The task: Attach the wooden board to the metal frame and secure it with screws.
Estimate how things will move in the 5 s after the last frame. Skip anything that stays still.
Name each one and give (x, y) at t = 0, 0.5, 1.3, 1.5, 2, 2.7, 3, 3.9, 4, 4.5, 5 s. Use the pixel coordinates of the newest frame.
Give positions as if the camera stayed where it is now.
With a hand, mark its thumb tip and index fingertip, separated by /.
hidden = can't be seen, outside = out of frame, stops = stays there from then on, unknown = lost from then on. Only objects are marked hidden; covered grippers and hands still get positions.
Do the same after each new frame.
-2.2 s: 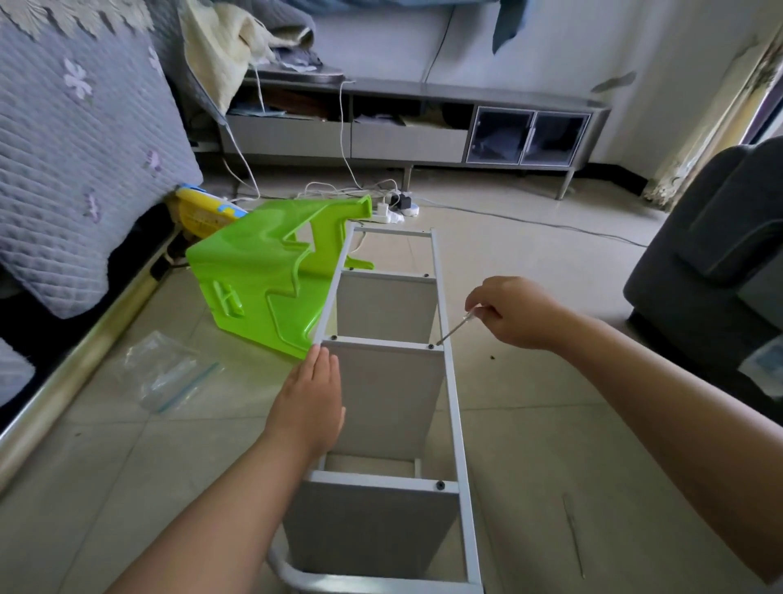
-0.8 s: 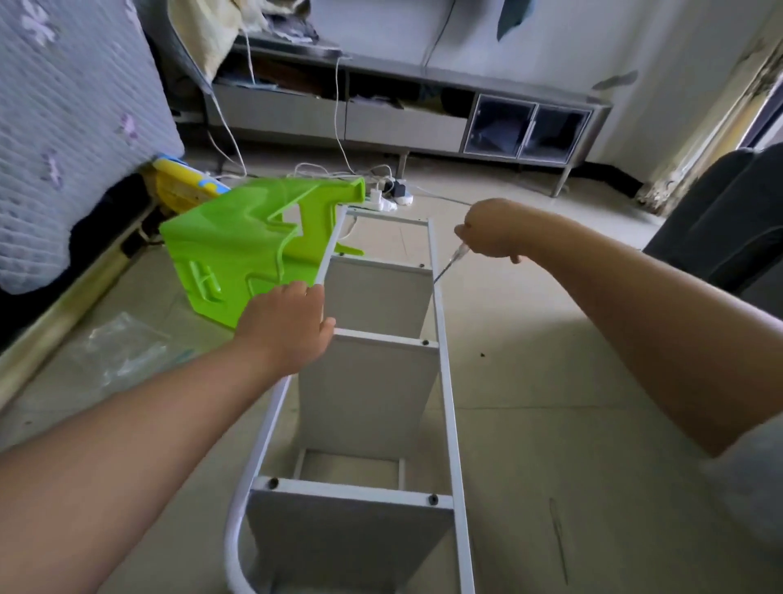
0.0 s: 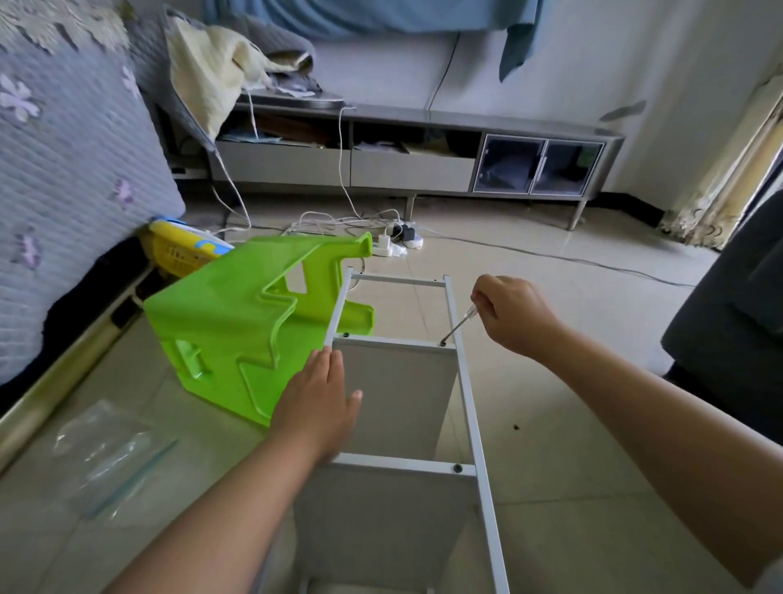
white metal-frame shelf rack with boards: (389, 478) (385, 483) (385, 480) (385, 477) (379, 484) (380, 483) (380, 483) (377, 488) (376, 490) (386, 553) (386, 553)
small clear-handled screwdriver: (465, 320) (460, 313) (454, 326) (456, 323) (359, 314) (358, 316) (356, 317) (358, 319) (363, 316) (552, 501) outside
left hand: (359, 379)/(335, 335) (358, 382)/(336, 337) (363, 383)/(339, 335) (362, 384)/(337, 336) (360, 386)/(328, 340) (359, 388)/(327, 341) (358, 390)/(325, 344) (358, 391)/(325, 345) (356, 391)/(325, 349) (390, 449)/(367, 410) outside/(467, 558)
right hand: (477, 287)/(478, 293) (474, 291)/(470, 293) (465, 298)/(476, 307) (473, 293)/(476, 299) (368, 300)/(360, 294) (372, 299)/(362, 297) (360, 286)/(384, 301) (362, 281)/(377, 287) (373, 280)/(392, 294) (582, 509)/(586, 528) outside

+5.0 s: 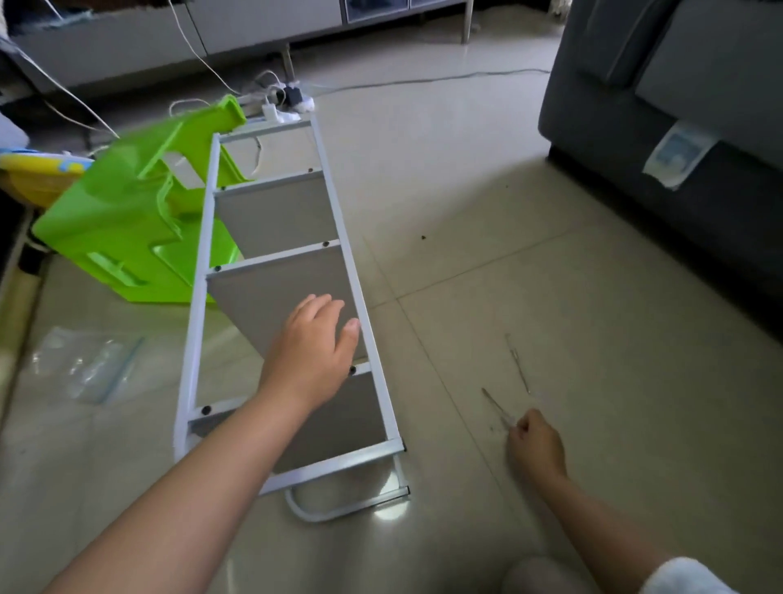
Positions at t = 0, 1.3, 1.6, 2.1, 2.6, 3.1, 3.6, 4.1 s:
white metal-frame shelf rack with boards: (281, 300) (286, 330) (303, 311) (302, 311) (307, 313) (328, 308) (325, 278) (338, 131)
small clear-handled screwdriver: (503, 412) (482, 447) (482, 447) (482, 447) (482, 447) (482, 447) (482, 447) hidden
left hand: (353, 309)/(340, 287) (256, 506)/(252, 503) (316, 514)/(302, 495) (311, 501)/(315, 502) (304, 508)/(272, 502) (300, 504)/(291, 506) (222, 412)/(222, 423) (149, 110)/(145, 134)
right hand: (517, 431)/(521, 435) (323, 453)/(353, 449) (317, 454)/(349, 451) (319, 447)/(331, 443) (304, 466)/(330, 453) (289, 458)/(286, 402) (330, 156)/(369, 186) outside

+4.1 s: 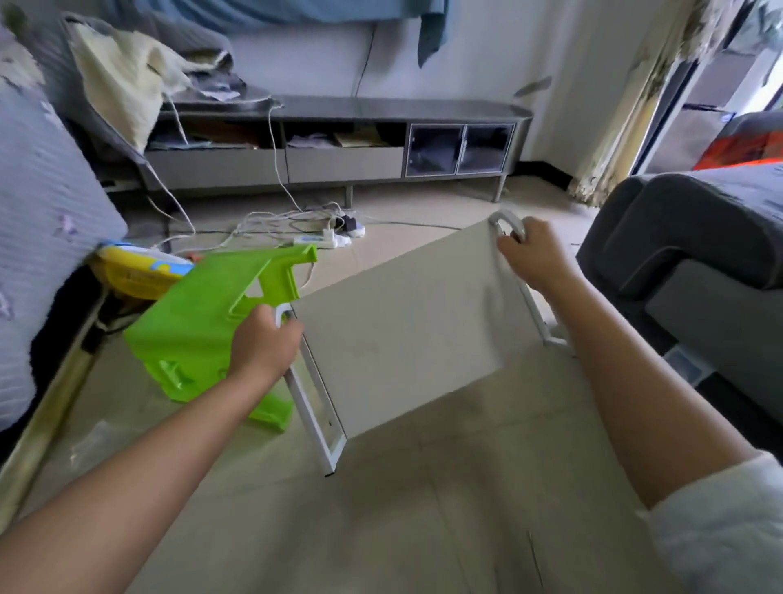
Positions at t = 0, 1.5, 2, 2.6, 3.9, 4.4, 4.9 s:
white metal-frame shelf rack with boards: (414, 325) (443, 160) (467, 124) (498, 57) (585, 70) (583, 78) (561, 92)
left hand: (292, 316)/(282, 332) (364, 158)/(358, 163) (394, 104)/(386, 119) (442, 42)/(435, 55) (554, 68)/(545, 75) (557, 76)/(552, 80) (541, 90)/(535, 94)
right hand: (503, 234)/(511, 250) (517, 166)/(523, 159) (537, 132)/(540, 133) (555, 66)/(561, 58) (620, 66)/(621, 67) (611, 72)/(612, 78) (585, 87)/(588, 94)

